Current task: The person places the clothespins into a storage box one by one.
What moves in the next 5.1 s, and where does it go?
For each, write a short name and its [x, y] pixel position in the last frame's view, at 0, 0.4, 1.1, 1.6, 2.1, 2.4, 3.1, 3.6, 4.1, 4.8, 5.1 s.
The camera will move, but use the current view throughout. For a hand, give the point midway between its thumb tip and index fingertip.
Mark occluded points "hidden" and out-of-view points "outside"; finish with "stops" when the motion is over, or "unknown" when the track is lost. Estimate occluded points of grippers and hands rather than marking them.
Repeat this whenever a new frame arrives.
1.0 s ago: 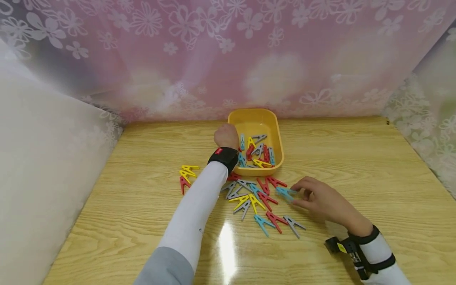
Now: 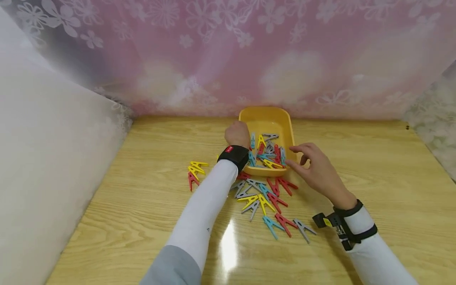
gray clothespin: [303, 228] [303, 228] [303, 228] [303, 228] [310, 200] [302, 161] hidden hidden hidden hidden hidden
red clothespin: [286, 184] [286, 184] [286, 184] [286, 184] [286, 184] [286, 184] [286, 184] [285, 184] [300, 181] [301, 150] [280, 137]
right hand: [290, 157] [308, 179] [314, 214] [312, 235] [318, 208] [309, 170] [298, 163] [291, 186] [306, 187] [307, 156] [288, 141]

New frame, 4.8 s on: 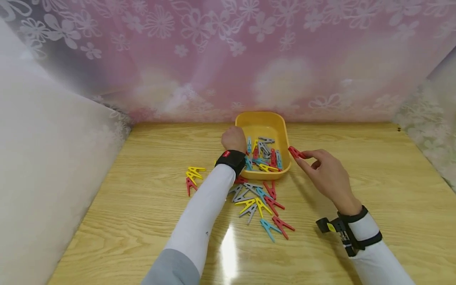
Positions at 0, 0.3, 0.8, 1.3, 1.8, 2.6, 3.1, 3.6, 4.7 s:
red clothespin: [296, 153] [275, 140] hidden hidden hidden hidden hidden hidden hidden
red clothespin: [274, 204] [274, 204] [274, 204] [274, 204] [274, 204] [273, 203] [279, 189] [277, 151] hidden
right hand: [302, 158] [283, 144] [285, 158] [285, 194] [280, 209] [282, 211] [285, 196] [282, 157] [292, 199]

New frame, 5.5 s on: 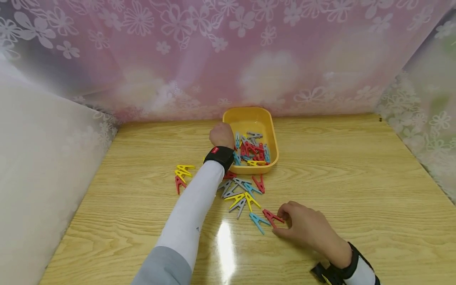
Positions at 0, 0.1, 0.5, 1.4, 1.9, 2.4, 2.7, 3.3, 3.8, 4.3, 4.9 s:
red clothespin: [271, 217] [272, 217] [276, 181] [253, 128] stops
red clothespin: [259, 184] [259, 184] [259, 184] [259, 184] [259, 184] [260, 181] [264, 177] [279, 164] [265, 136] hidden hidden
right hand: [279, 225] [279, 224] [282, 189] [271, 155] [269, 179] [262, 180] [264, 182] [278, 162] [265, 139] [263, 166] [267, 201]

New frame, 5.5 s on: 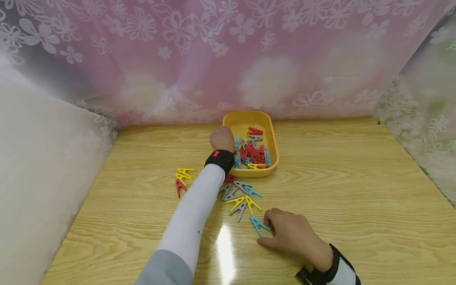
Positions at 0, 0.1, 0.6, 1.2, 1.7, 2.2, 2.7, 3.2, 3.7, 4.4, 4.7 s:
blue clothespin: [258, 225] [257, 225] [268, 189] [261, 143] [263, 134] stops
yellow clothespin: [251, 203] [251, 203] [251, 203] [251, 203] [251, 203] [251, 203] [252, 202] [267, 164] [250, 141] stops
right hand: [265, 234] [265, 233] [274, 197] [266, 147] [262, 182] [258, 210] [263, 212] [275, 174] [269, 140] [266, 183] [259, 197]

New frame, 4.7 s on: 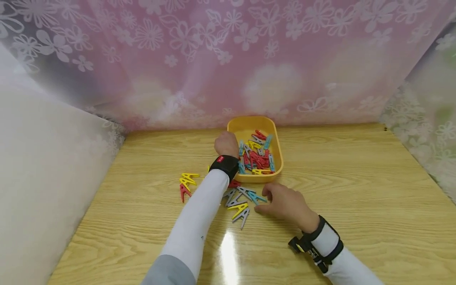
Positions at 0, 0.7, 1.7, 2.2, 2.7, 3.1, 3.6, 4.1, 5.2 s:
gray clothespin: [244, 192] [244, 192] [244, 192] [244, 192] [245, 193] [249, 190] [268, 146] hidden hidden
gray clothespin: [244, 216] [244, 216] [244, 216] [244, 216] [244, 216] [244, 216] [244, 216] [244, 216] [241, 226]
right hand: [263, 203] [268, 197] [265, 152] [258, 191] [255, 198] [261, 196] [275, 156] [269, 156] [237, 231]

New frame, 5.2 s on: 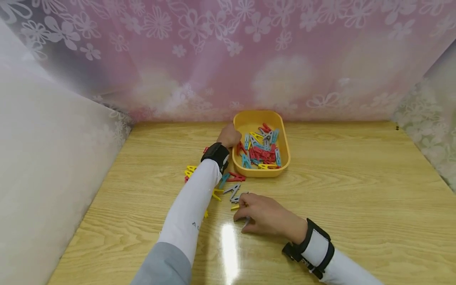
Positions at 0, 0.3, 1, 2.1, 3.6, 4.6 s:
gray clothespin: [247, 222] [249, 222] [271, 157] hidden hidden hidden
yellow clothespin: [235, 208] [235, 208] [235, 208] [235, 208] [261, 138] hidden
right hand: [242, 226] [242, 225] [265, 159] [247, 190] [265, 145] [248, 196]

